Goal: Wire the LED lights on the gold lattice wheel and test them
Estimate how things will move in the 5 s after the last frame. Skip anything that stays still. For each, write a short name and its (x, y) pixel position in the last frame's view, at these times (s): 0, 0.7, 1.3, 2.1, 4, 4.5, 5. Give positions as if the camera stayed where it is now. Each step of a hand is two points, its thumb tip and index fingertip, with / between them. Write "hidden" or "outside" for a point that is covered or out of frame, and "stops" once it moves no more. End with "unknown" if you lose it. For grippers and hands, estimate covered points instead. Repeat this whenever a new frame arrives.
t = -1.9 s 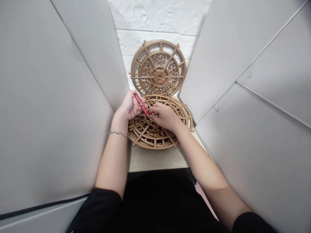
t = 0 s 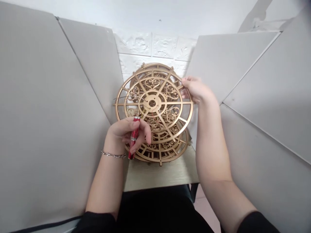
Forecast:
red pen-shaped battery tester: (134, 138) (144, 135) (148, 135) (139, 105) (141, 118) (134, 113) (131, 113)
gold lattice wheel: (153, 104) (152, 82) (154, 87) (153, 93) stops
left hand: (141, 125)/(150, 143) (155, 123)/(158, 139) (160, 124)/(161, 137) (141, 107)/(141, 114) (145, 103)/(151, 109) (131, 99)/(140, 100) (128, 98)/(129, 101)
right hand: (181, 80)/(179, 83) (172, 55)/(170, 56) (172, 62)/(170, 67) (173, 76)/(172, 76) unknown

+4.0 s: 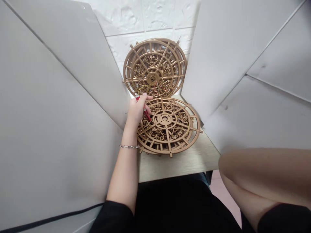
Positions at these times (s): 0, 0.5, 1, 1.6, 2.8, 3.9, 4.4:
red pen-shaped battery tester: (144, 109) (136, 105) (132, 105) (140, 105) (150, 110) stops
left hand: (145, 91)/(152, 98) (128, 89)/(139, 89) (125, 89)/(127, 92) (136, 93)/(140, 94) (142, 88)/(157, 105) (146, 89)/(155, 109) (152, 94)/(153, 110)

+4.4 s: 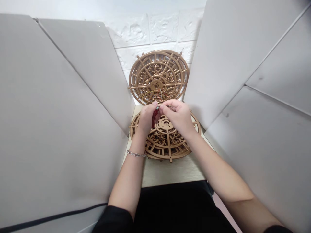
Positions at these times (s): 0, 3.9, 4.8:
red pen-shaped battery tester: (155, 116) (118, 150) (158, 121)
left hand: (156, 102)/(157, 116) (150, 118)/(158, 117) (158, 101)/(160, 117)
right hand: (161, 107)/(160, 110) (174, 95)/(173, 99) (163, 106)/(162, 109)

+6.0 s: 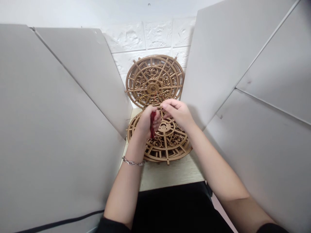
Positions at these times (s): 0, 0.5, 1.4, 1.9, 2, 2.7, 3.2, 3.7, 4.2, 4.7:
red pen-shaped battery tester: (153, 124) (135, 110) (140, 116) (141, 116) (141, 116) (139, 116) (138, 116) (140, 116) (142, 116) (143, 115)
left hand: (157, 109)/(155, 119) (128, 99)/(128, 107) (133, 104)/(132, 113) (134, 105)/(134, 113) (134, 105)/(134, 113) (132, 106)/(132, 113) (131, 106)/(131, 113) (133, 105)/(132, 112) (135, 104)/(135, 113) (135, 101)/(136, 112)
right hand: (163, 105)/(161, 108) (169, 117)/(167, 121) (176, 102)/(174, 107) (184, 91)/(180, 88) (184, 91)/(182, 81) (152, 123)/(150, 123) (154, 119)/(156, 125) (151, 124)/(154, 128) (153, 124)/(153, 126) (154, 123)/(154, 124)

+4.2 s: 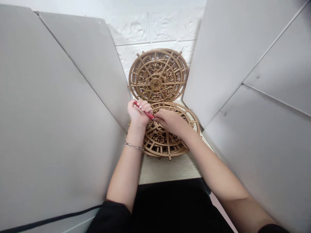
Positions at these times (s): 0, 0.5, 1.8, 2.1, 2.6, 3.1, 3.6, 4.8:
red pen-shaped battery tester: (144, 111) (145, 109) (144, 105) (146, 107) (146, 107) (142, 105) (141, 104) (147, 105)
left hand: (137, 98)/(137, 107) (137, 96)/(138, 106) (134, 92)/(145, 102) (136, 94)/(149, 105) (136, 95)/(148, 106) (129, 94)/(141, 102) (126, 93)/(145, 100) (133, 94)/(155, 105)
right hand: (154, 119)/(155, 121) (156, 118)/(156, 119) (168, 108)/(173, 115) (164, 119)/(167, 124) (165, 117)/(163, 122) (153, 105)/(157, 110) (168, 97)/(165, 100) (167, 116)/(171, 122)

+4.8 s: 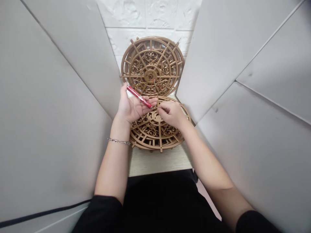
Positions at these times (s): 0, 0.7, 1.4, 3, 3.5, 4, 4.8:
left hand: (125, 84)/(148, 97) (129, 86)/(146, 99) (131, 85)/(147, 101) (129, 85)/(138, 91) (128, 84)/(139, 88) (133, 86)/(143, 95) (128, 84)/(146, 96)

